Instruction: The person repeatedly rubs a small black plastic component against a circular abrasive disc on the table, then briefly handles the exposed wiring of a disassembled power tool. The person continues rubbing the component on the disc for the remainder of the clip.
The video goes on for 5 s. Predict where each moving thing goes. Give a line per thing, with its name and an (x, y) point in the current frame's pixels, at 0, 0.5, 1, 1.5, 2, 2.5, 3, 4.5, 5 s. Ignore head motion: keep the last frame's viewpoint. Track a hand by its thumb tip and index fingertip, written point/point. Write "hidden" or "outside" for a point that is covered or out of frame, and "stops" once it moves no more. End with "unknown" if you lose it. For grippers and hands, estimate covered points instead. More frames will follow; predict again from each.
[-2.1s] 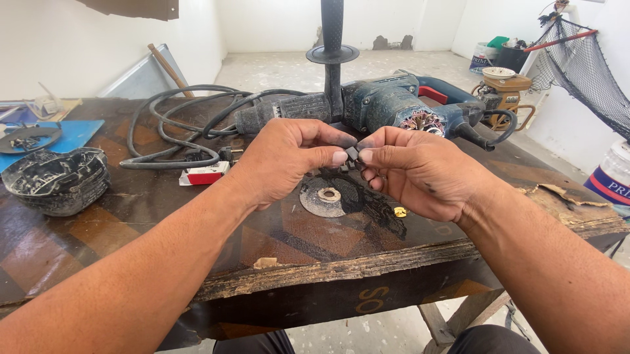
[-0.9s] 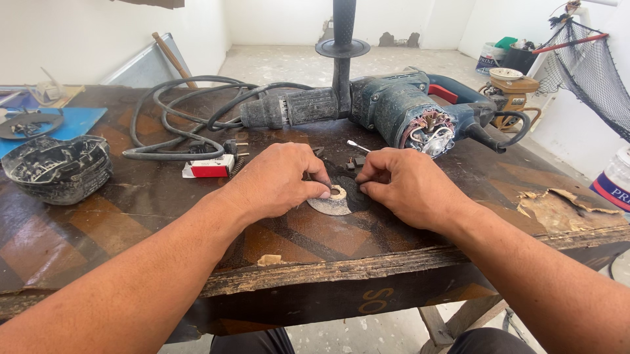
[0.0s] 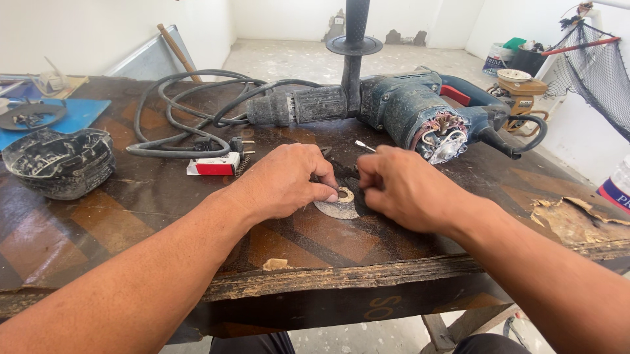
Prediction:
small black carbon brush block: hidden hidden hidden hidden hidden hidden (388, 148) (366, 172) hidden
left hand: (335, 199)/(333, 191) (335, 199)/(332, 191) (336, 200)/(332, 192) (335, 198)/(331, 190) (335, 199)/(330, 191) (335, 199)/(331, 190) (350, 159)/(352, 157) (336, 194)/(333, 182) (337, 199)/(332, 189)
right hand: (372, 197)/(374, 189) (371, 197)/(375, 189) (368, 200)/(373, 190) (366, 193)/(370, 186) (365, 193)/(371, 186) (368, 195)/(373, 186) (402, 148)/(404, 147) (377, 175)/(380, 176) (361, 183)/(365, 180)

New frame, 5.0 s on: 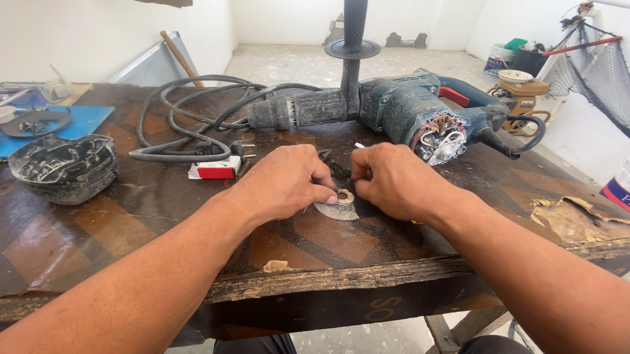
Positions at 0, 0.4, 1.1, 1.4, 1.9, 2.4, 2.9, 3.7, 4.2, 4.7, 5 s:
small black carbon brush block: hidden hidden (356, 178) (365, 191) (364, 179) (364, 166) (363, 152) (365, 155) (358, 162) (368, 186) (366, 192)
left hand: (335, 201)/(331, 191) (335, 201)/(331, 192) (333, 199)/(328, 192) (333, 200)/(331, 192) (334, 199)/(330, 191) (334, 201)/(331, 195) (344, 168)/(350, 148) (354, 160)/(358, 151) (350, 166)/(351, 157) (336, 170)/(335, 162) (336, 170)/(335, 163)
right hand: (360, 185)/(364, 182) (355, 182)/(360, 176) (360, 176)/(363, 175) (371, 192)/(378, 190) (376, 196)/(382, 191) (371, 192)/(377, 188) (376, 147)/(374, 154) (377, 155)/(370, 170) (371, 163)/(370, 159) (377, 191)/(374, 181) (374, 197)/(371, 187)

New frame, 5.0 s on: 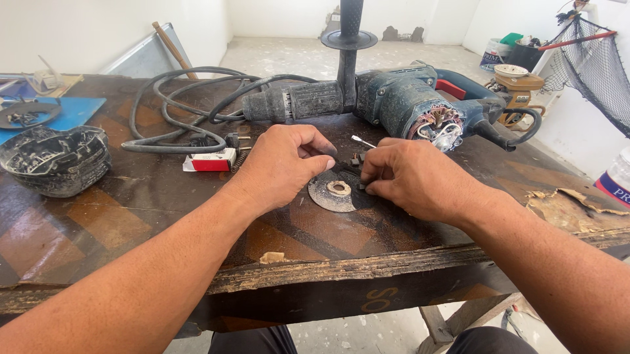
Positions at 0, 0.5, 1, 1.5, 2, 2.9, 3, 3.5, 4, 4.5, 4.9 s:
small black carbon brush block: (362, 185) (361, 186) hidden hidden hidden hidden (338, 168) (363, 134) (357, 141) (360, 147) (357, 151)
left hand: (331, 163)/(330, 156) (297, 146)/(294, 144) (330, 196)/(322, 175) (329, 196)/(321, 176) (328, 198)/(320, 177) (332, 201)/(323, 179) (329, 200)/(320, 180) (338, 138)/(346, 129) (348, 145)/(359, 131) (347, 150)/(352, 134) (347, 157)/(352, 140)
right hand: (370, 190)/(367, 181) (369, 188)/(368, 184) (354, 178)/(359, 177) (351, 175)/(354, 173) (351, 177)/(355, 173) (345, 174)/(348, 170) (343, 172)/(348, 168) (377, 133)/(370, 141) (373, 137)/(369, 152) (372, 141)/(366, 150) (373, 147)/(362, 152)

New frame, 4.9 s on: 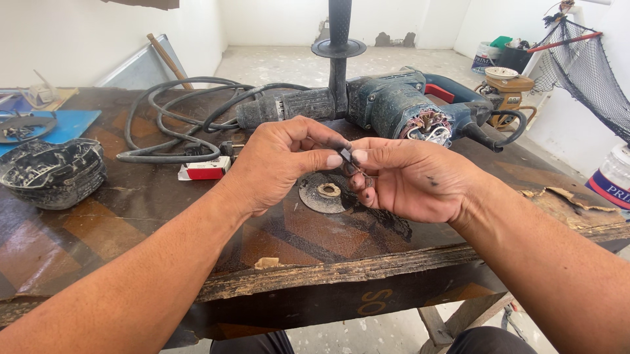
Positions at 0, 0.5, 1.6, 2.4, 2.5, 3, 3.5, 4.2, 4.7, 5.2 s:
small black carbon brush block: (346, 155) (357, 170) hidden hidden hidden hidden (342, 146) (356, 179) (352, 179) (347, 179)
left hand: (337, 161)/(341, 145) (317, 160)/(319, 153) (325, 196)/(321, 184) (324, 194)/(321, 183) (324, 197)/(320, 184) (324, 198)/(322, 187) (322, 169)/(318, 163) (320, 163)/(315, 164) (321, 190)/(316, 188) (322, 192)/(318, 188)
right hand: (361, 152)/(351, 156) (363, 173)/(362, 172) (353, 187)/(357, 183) (363, 183)/(358, 183) (365, 184)/(361, 187) (360, 183)/(356, 186) (352, 144)/(351, 146) (362, 184)/(359, 180) (350, 187)/(355, 183) (349, 183)/(345, 179)

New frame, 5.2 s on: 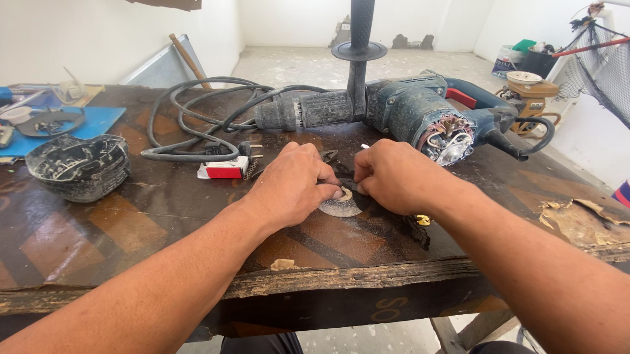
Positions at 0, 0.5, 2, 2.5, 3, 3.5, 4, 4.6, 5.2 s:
right hand: (366, 186)/(362, 182) (370, 183)/(368, 175) (366, 185)/(363, 181) (361, 189)/(363, 185) (363, 184)/(365, 179) (357, 182)/(361, 179) (363, 182)/(365, 180) (346, 172)/(346, 169) (346, 179)/(348, 171)

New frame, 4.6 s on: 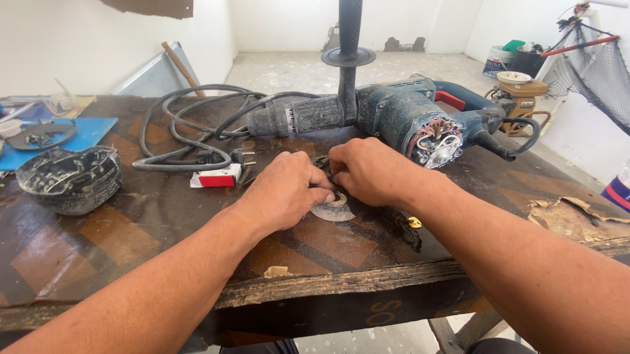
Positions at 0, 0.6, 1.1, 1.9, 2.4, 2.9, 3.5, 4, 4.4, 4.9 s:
small black carbon brush block: hidden hidden (374, 163) (446, 111) (451, 116) stops
left hand: (333, 195)/(331, 190) (330, 196)/(328, 193) (373, 156)/(369, 160) (434, 118)/(432, 120) (433, 127)/(430, 128) (435, 133)/(432, 132) (427, 137)/(425, 138) (404, 138)/(402, 139) (395, 138)/(395, 139) (392, 140)/(391, 140)
right hand: (339, 177)/(339, 173) (339, 183)/(341, 175) (381, 168)/(387, 153) (455, 117)/(448, 116) (457, 122)/(452, 118) (456, 122)/(451, 118) (457, 120)/(451, 120) (460, 115)/(453, 111) (462, 119)/(458, 116) (459, 113)/(449, 109)

